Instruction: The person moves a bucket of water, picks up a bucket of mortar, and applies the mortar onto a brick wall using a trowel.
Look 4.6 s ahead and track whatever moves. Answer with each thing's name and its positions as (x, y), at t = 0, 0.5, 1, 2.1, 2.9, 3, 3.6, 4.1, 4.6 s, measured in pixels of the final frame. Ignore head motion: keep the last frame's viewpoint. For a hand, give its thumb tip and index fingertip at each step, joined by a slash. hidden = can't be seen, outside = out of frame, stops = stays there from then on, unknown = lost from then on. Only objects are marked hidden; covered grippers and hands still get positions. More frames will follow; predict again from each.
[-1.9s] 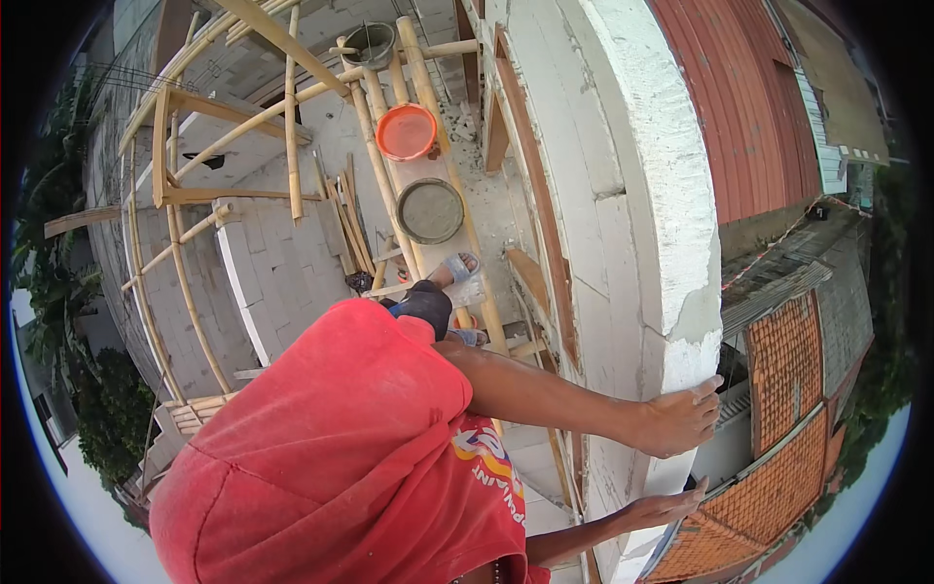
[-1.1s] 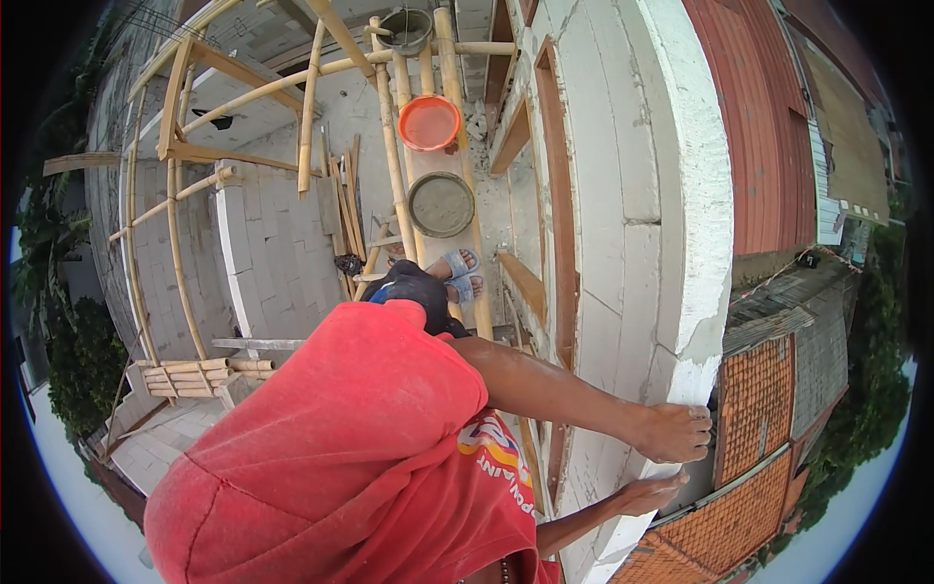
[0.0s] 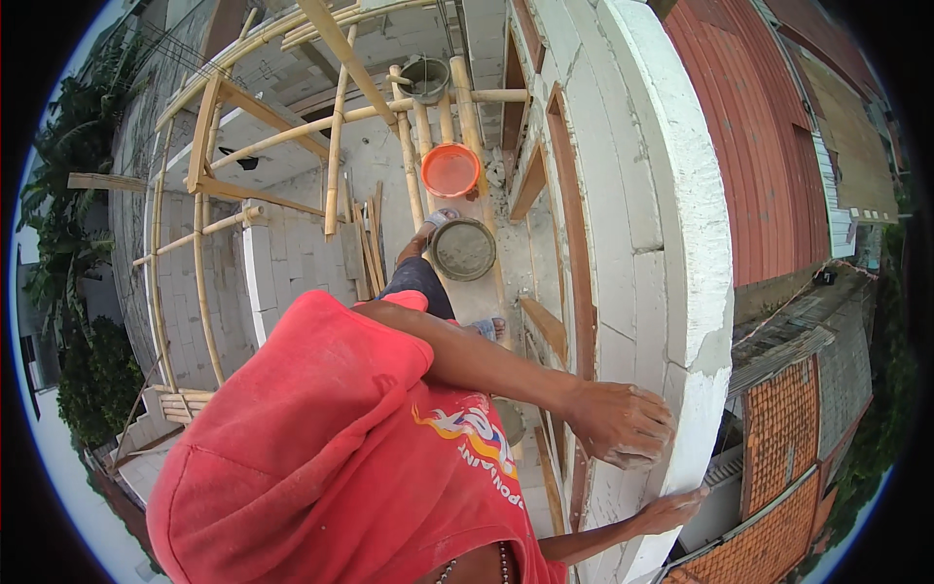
orange plastic bucket: (451, 171) (451, 171) (451, 171) (455, 149) (523, 306) (525, 333) (470, 438) (403, 438) (375, 427)
left hand: (640, 459)/(642, 447) (428, 177)/(424, 184) (403, 175)/(400, 174) (452, 126)/(448, 148) (531, 280)/(514, 288) (542, 326)/(524, 326) (694, 476)/(739, 460) (661, 457)/(713, 451) (662, 455)/(713, 447)
right hand: (704, 487)/(701, 487) (753, 331)/(766, 353) unknown

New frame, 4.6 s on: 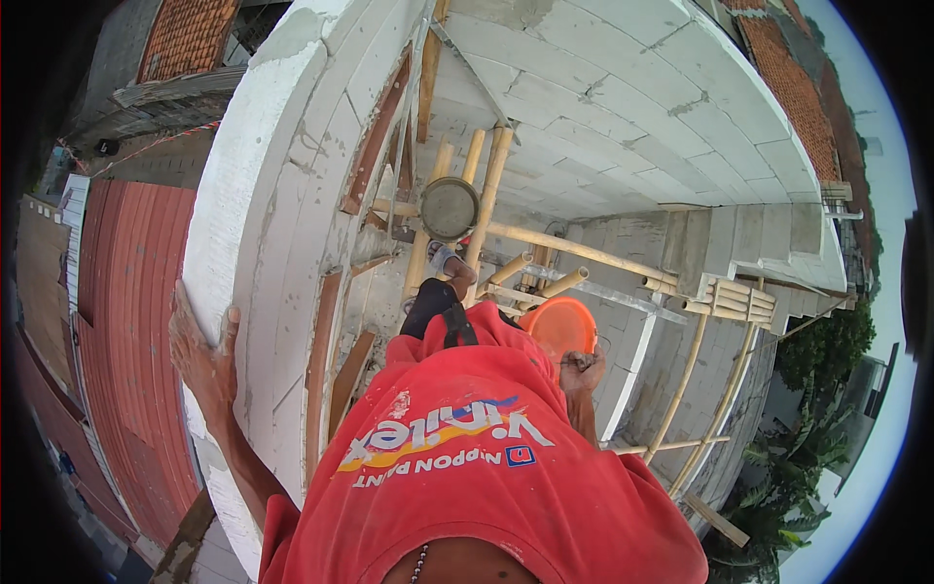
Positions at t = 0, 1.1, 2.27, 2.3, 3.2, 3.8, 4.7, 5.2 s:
orange plastic bucket: (559, 333) (609, 235) outside outside outside outside outside outside
left hand: (239, 307)/(179, 283) (241, 329)/(178, 305) (439, 53)/(460, 51) (429, 41)/(467, 37) outside (482, 25)/(506, 36) outside (539, 9)/(515, 20)
right hand: (599, 341)/(593, 354) (660, 231)/(657, 252) outside unknown

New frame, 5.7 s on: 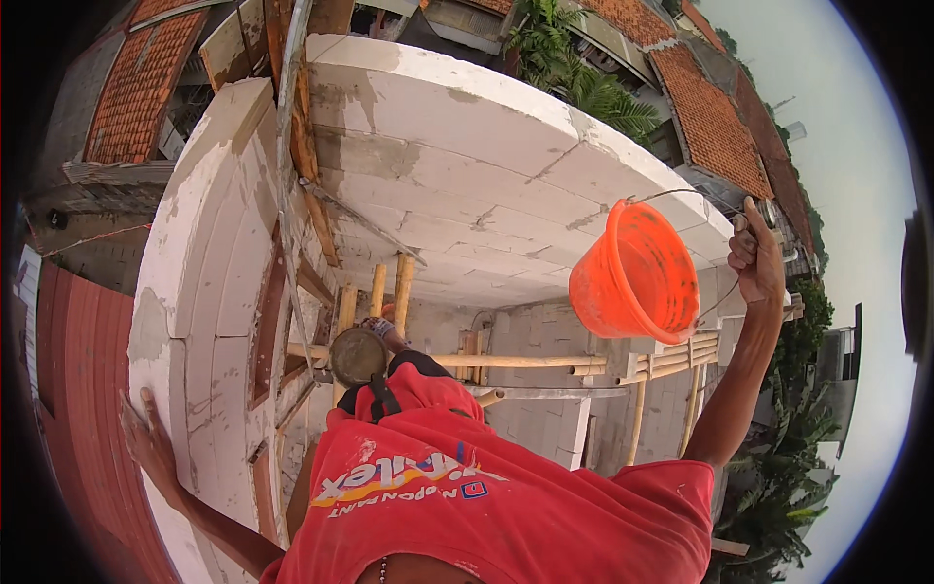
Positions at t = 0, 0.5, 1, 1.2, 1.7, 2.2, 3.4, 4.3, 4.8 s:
orange plastic bucket: (636, 274) (701, 198) (685, 176) (693, 173) (675, 165) (678, 168) (670, 157) (327, 67) (327, 67)
left hand: (146, 390)/(120, 386) (143, 379)/(122, 385) (137, 393)/(118, 408) (138, 391)/(120, 408) (128, 393)/(116, 404) (131, 386)/(124, 395) (135, 403)/(117, 421) (141, 362)/(135, 375) (128, 362)/(107, 376)
right hand: (751, 196)/(745, 222) (786, 160)/(776, 161) (762, 140)/(756, 140) (764, 134)/(758, 134) (731, 106)/(725, 111) (679, 130)/(689, 128) (669, 107)/(692, 109) (272, 337)/(257, 312) (124, 373)/(119, 344)

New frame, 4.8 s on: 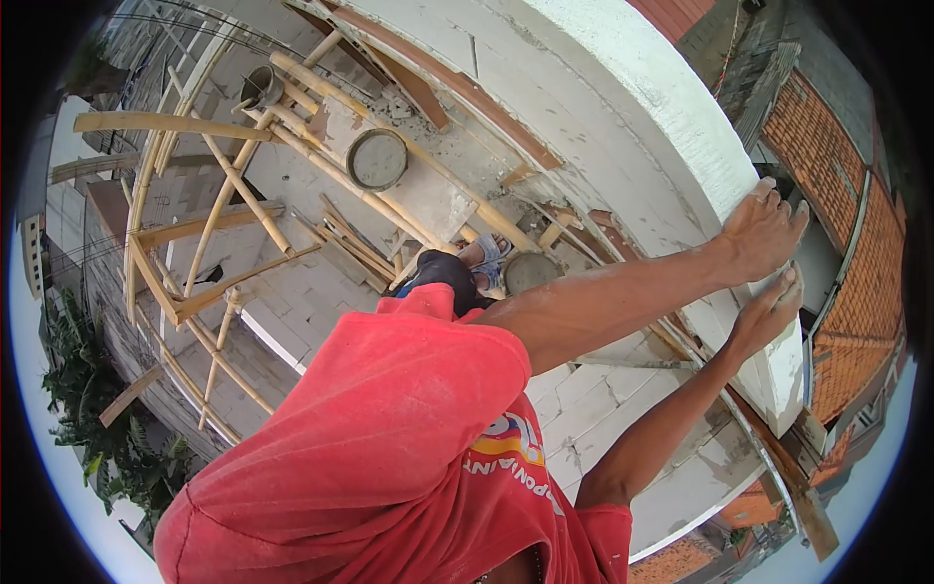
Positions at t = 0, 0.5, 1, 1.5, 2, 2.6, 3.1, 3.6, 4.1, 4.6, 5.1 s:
dark gray mortar bucket: (261, 88) (261, 88) (261, 88) (261, 88) (261, 88) (261, 88) (261, 88) (261, 88) (262, 89) (253, 65) (302, 61)
wooden-handled trowel: (252, 99) (252, 99) (252, 99) (252, 99) (252, 99) (252, 99) (252, 99) (252, 99) (252, 99) (245, 77) (323, 46)
left hand: (784, 244)/(794, 198) (776, 259)/(781, 203) (791, 267)/(808, 237) (312, 202)/(299, 198) (331, 211)/(337, 224) (323, 243)/(330, 249) (291, 231)/(296, 237) (275, 114)/(282, 121) (265, 79)/(267, 92) (249, 63)/(257, 77) (299, 58)/(296, 79)
right hand: (795, 268)/(798, 258) (780, 256)/(788, 247) (775, 267)/(788, 266) (800, 169)/(816, 184) outside outside outside outside outside outside outside

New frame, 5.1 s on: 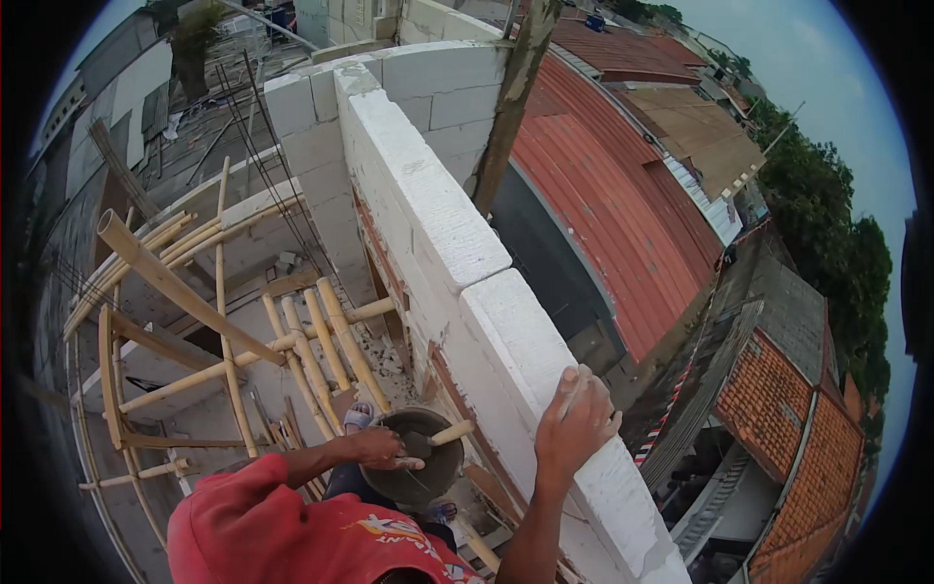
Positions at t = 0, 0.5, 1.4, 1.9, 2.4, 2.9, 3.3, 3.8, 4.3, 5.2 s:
dark gray mortar bucket: (413, 456) (471, 531) outside outside outside outside outside outside outside outside
wooden-handled trowel: (433, 439) (488, 536) outside outside outside outside outside outside outside outside
left hand: (416, 460)/(392, 454) (476, 558)/(461, 540) (560, 547)/(536, 529) outside outside outside outside outside outside outside
right hand: (571, 373)/(586, 369) (585, 518)/(583, 499) outside outside outside outside outside outside outside outside

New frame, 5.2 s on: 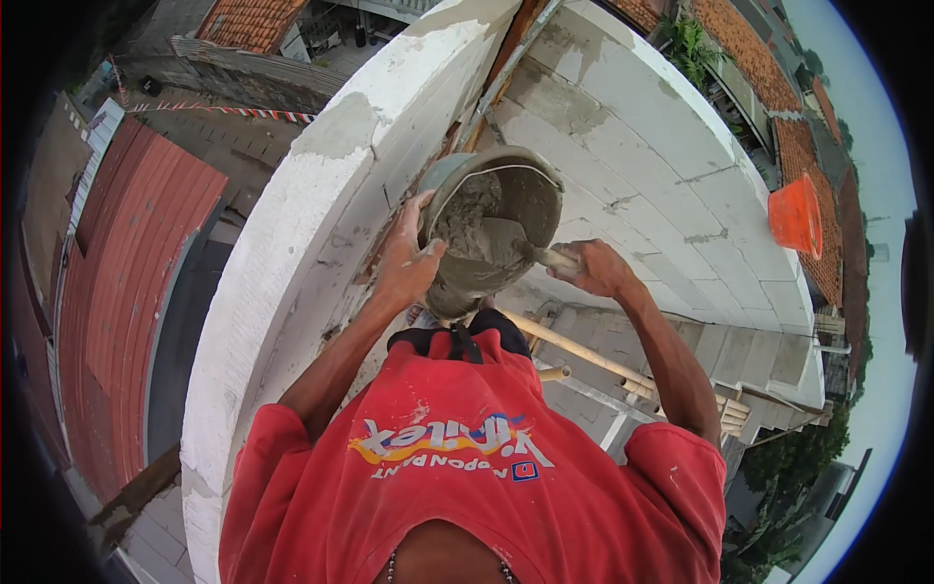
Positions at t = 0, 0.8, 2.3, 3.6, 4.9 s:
dark gray mortar bucket: (489, 219) (506, 189) (522, 185) (566, 158) (536, 177)
wooden-handled trowel: (527, 251) (565, 214) (624, 174) (571, 198) outside
left hand: (439, 242)/(432, 188) (464, 215)/(439, 185) (473, 198)/(457, 158) (518, 160)/(514, 116) (506, 203)/(467, 183)
right hand: (557, 265)/(560, 250) (600, 235)/(592, 219) (659, 187)/(655, 187) (604, 213)/(599, 196) outside

